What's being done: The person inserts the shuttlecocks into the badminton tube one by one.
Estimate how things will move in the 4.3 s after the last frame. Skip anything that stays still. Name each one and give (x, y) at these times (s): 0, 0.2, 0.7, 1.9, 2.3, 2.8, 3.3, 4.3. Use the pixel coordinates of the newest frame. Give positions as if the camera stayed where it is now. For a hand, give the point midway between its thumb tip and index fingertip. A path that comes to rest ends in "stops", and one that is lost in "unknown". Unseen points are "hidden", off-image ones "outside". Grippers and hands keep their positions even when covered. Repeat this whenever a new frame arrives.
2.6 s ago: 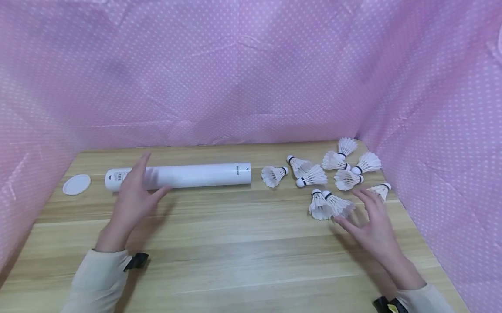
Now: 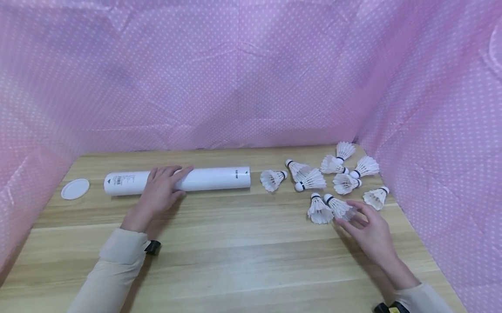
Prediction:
white shuttlecock tube: (178, 180) (179, 181) (179, 178) (184, 184) (185, 185) stops
white feather shuttlecock: (339, 207) (341, 206) (343, 196) (299, 181) (283, 182) (271, 185) (270, 184) (267, 183)
right hand: (342, 214) (345, 213) (349, 204) (311, 183) (294, 184) (278, 185) (271, 182) (266, 183)

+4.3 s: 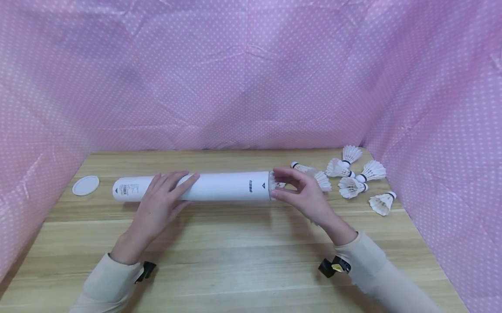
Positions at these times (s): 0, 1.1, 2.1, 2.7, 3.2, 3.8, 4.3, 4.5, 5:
white feather shuttlecock: (320, 214) (320, 214) (320, 214) (317, 207) (318, 205) stops
right hand: (271, 184) (268, 183) (309, 206) (318, 220) (324, 221) (320, 220) (321, 219) (323, 219) (324, 217)

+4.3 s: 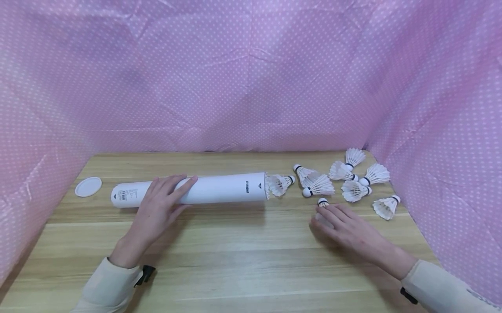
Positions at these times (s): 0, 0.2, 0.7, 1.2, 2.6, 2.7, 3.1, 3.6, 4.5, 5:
white feather shuttlecock: (323, 210) (324, 209) (325, 209) (328, 210) (320, 204) (319, 202) (308, 196) (290, 189) (277, 191) (275, 191)
right hand: (324, 223) (326, 222) (327, 220) (329, 215) (331, 204) (330, 202) (320, 195) (301, 188) (282, 190) (281, 190)

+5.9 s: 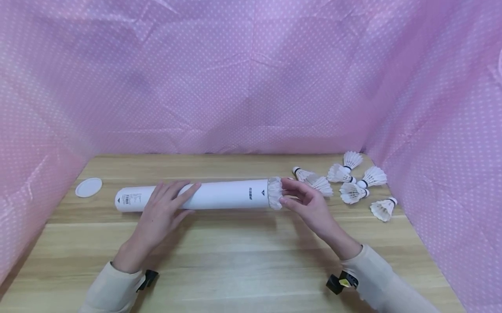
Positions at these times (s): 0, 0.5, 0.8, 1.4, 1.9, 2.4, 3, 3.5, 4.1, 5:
right hand: (280, 192) (278, 193) (277, 195) (273, 197) (274, 197) (274, 199) (272, 198) (268, 195) (280, 200) (327, 183)

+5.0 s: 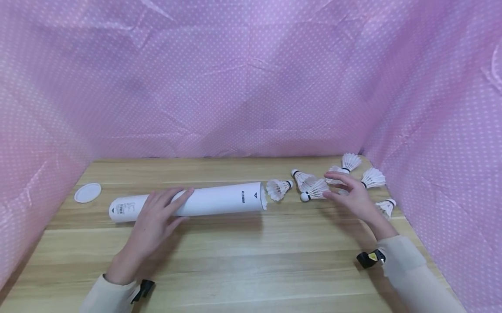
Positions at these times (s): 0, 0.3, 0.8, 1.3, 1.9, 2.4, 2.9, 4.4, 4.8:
white feather shuttlecock: (315, 191) (315, 191) (310, 199) (306, 200) (303, 200) (303, 201) (303, 202) (295, 199) (287, 201)
right hand: (325, 186) (321, 188) (317, 196) (314, 201) (311, 202) (311, 201) (311, 202) (307, 199) (299, 200)

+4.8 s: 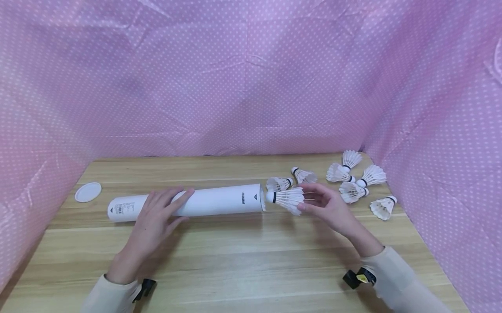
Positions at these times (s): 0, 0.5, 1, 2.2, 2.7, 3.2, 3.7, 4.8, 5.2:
white feather shuttlecock: (287, 199) (277, 200) (273, 199) (271, 200) (270, 198) (270, 198) (267, 197) hidden hidden
right hand: (299, 198) (286, 199) (278, 198) (272, 200) (270, 199) (269, 199) (268, 199) (278, 197) (292, 189)

